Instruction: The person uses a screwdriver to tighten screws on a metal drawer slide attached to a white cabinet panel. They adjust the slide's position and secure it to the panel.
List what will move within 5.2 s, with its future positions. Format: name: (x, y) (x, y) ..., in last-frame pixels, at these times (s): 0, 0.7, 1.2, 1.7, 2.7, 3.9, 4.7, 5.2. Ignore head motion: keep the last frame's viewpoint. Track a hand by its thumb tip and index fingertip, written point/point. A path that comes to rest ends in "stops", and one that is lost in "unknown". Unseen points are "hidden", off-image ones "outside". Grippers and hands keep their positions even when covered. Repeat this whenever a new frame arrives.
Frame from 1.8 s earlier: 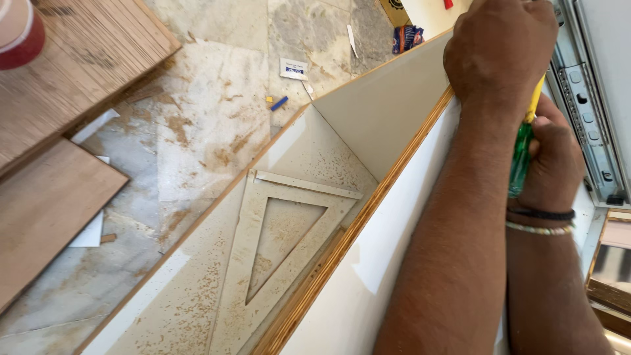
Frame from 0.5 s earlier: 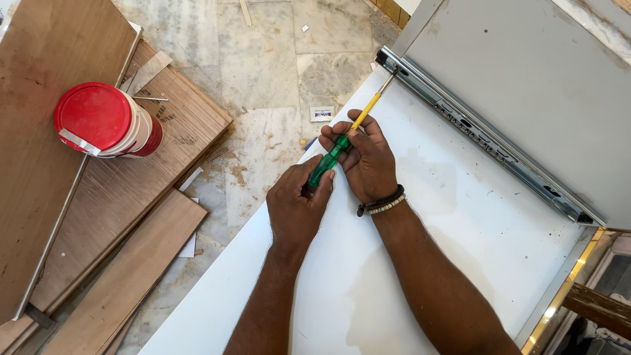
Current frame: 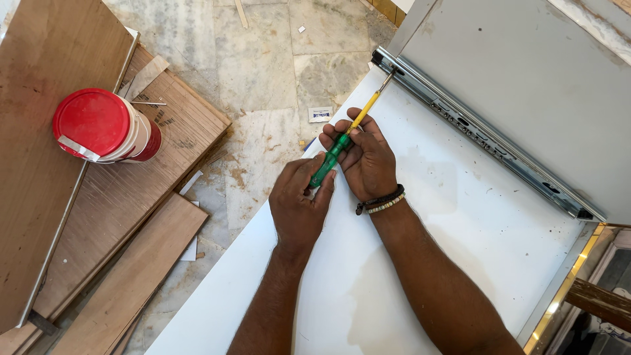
green and yellow screwdriver: (350, 133) (354, 135) (362, 129) (351, 130) (360, 119) (367, 127) (358, 127) (362, 118)
left hand: (332, 172)/(320, 153) (336, 168)/(325, 144) (347, 154)/(345, 131) (336, 140)/(293, 93) (399, 185)/(362, 102) (299, 124)/(330, 112) (387, 187)/(353, 137) (377, 148)/(324, 103)
right hand: (354, 130)/(349, 111) (364, 130)/(328, 129) (364, 130)/(328, 124) (343, 141)/(332, 135) (368, 119)/(343, 120) (394, 112)/(367, 134) (359, 135)/(335, 127) (388, 127)/(350, 119)

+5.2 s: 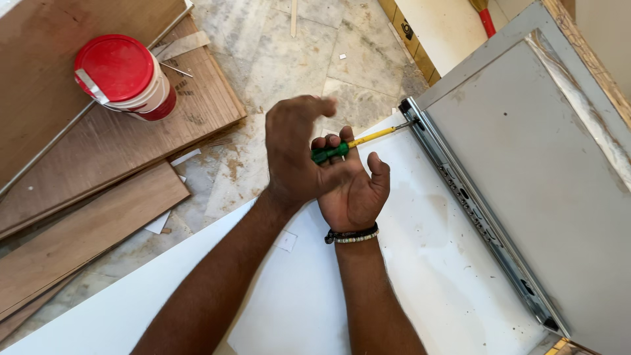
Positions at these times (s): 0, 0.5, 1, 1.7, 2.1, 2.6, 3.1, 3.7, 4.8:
green and yellow screwdriver: (357, 143) (360, 144) (378, 147) (386, 136) (373, 135) (367, 175) (367, 152) (365, 159) hidden
left hand: (357, 171)/(326, 115) (327, 105)/(319, 105) (378, 172)/(363, 139) (363, 157)/(363, 139) (358, 142)/(327, 145) (369, 166)/(336, 149) (353, 158)/(358, 188) (362, 178)/(350, 178) outside
right hand: (376, 159)/(346, 140) (381, 160)/(353, 149) (386, 154)/(367, 160) (396, 161)/(369, 136) (382, 159)/(349, 132) (383, 146)/(371, 138) (391, 143)/(369, 129) (365, 145)/(355, 130) outside

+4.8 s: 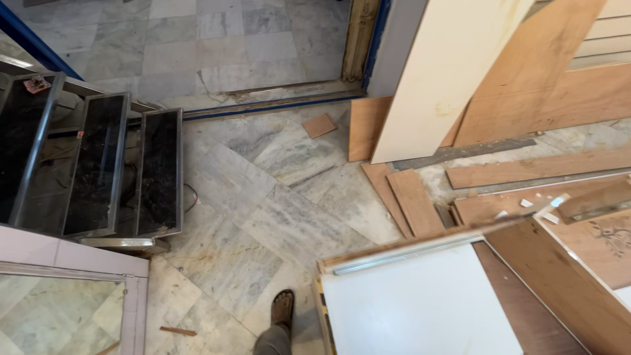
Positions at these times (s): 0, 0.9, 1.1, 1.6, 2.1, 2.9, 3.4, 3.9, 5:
green and yellow screwdriver: hidden (512, 271) (495, 256) (514, 246) outside outside outside outside (520, 252)
metal drawer slide: (404, 255) (419, 260) (412, 253) (408, 242) (421, 224) stops
left hand: (426, 350)/(427, 328) (450, 316)/(444, 285) (443, 303)/(437, 274) (450, 300)/(446, 270) (465, 330)/(452, 301) (450, 302)/(451, 276) (476, 276)/(469, 247) (502, 267)/(501, 244) (491, 262)/(490, 238)
right hand: (509, 325)/(510, 311) (496, 276)/(502, 271) (484, 256)/(492, 251) (503, 244)/(508, 239) outside outside outside outside (540, 277)/(533, 262)

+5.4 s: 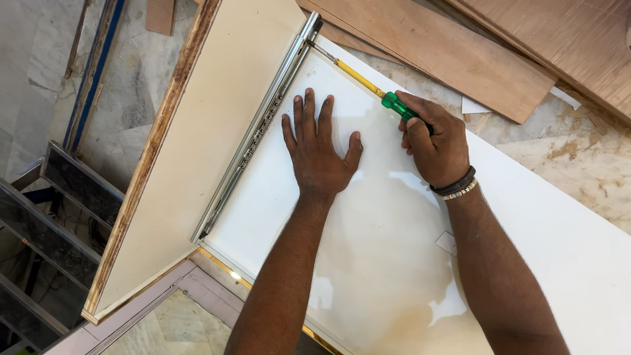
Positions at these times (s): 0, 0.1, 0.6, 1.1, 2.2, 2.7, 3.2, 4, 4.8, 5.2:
green and yellow screwdriver: (373, 89) (371, 92) (370, 95) (358, 93) (455, 140) (591, 264) (615, 272) stops
small white spacer piece: (447, 243) (447, 243) (447, 243) (447, 243) (447, 243) (447, 243) (447, 243) (464, 127) (460, 123) (458, 129)
metal drawer slide: (257, 128) (257, 128) (257, 128) (257, 128) (257, 128) (257, 128) (257, 128) (257, 128) (257, 128) (264, 145)
left hand: (355, 134)/(326, 97) (355, 134)/(326, 98) (357, 136)/(327, 98) (358, 135)/(328, 97) (355, 104)/(325, 60) (358, 71)/(326, 30) (366, 80)/(333, 37) (365, 76)/(337, 29) (413, 70)/(387, 48) (330, 9)/outside
right hand: (415, 120)/(398, 97) (415, 123)/(397, 99) (409, 127)/(396, 99) (386, 115)/(374, 92) (466, 183)/(477, 163) (557, 307)/(602, 293) (491, 225)/(513, 218) (472, 111)/(475, 105) (466, 104)/(472, 101) (466, 109)/(473, 104)

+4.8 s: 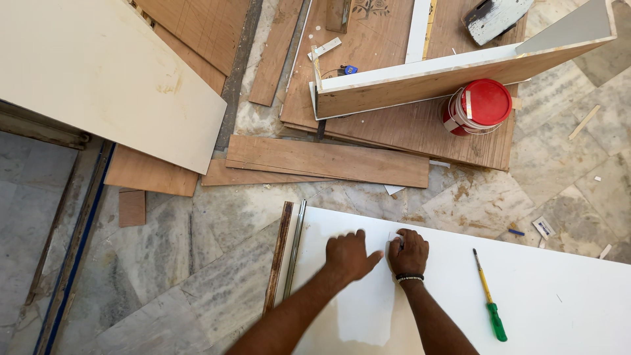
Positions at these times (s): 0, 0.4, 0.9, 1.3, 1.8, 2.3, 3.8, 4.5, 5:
metal drawer slide: (294, 256) (289, 299) (288, 297) (289, 299) (290, 304) (280, 318) (295, 339) (295, 335) hidden
left hand: (378, 254)/(353, 235) (311, 223)/(309, 203) (321, 217)/(318, 208) (321, 217)/(318, 207) (317, 219)/(314, 205) (325, 188)/(322, 184) (332, 211)/(331, 197) (331, 206)/(329, 195) (367, 197)/(362, 187)
right hand: (398, 238)/(399, 234) (399, 240)/(400, 235) (400, 239)/(401, 234) (400, 239)/(401, 234) (402, 239)/(403, 234) (404, 237)/(404, 231) (330, 225)/(319, 216) (335, 212)/(318, 206) (335, 213)/(325, 205)

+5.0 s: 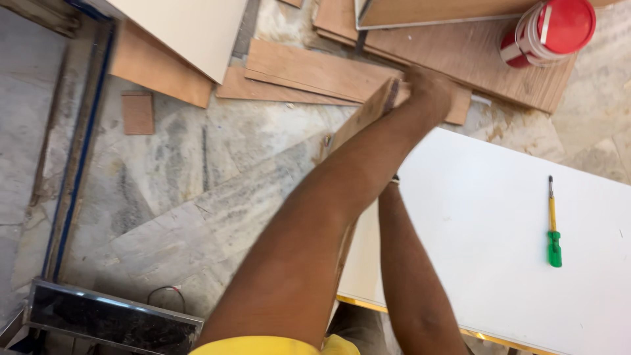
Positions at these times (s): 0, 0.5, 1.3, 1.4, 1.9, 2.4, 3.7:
white-lined plywood drawer box: (454, 10) (454, 10) (454, 10) (454, 10) outside outside outside
left hand: (445, 110)/(439, 100) (212, 208)/(211, 212) (271, 26)/(298, 57) outside/(281, 12) outside outside outside
right hand: (384, 137)/(372, 128) (366, 156)/(382, 138) outside outside outside outside outside

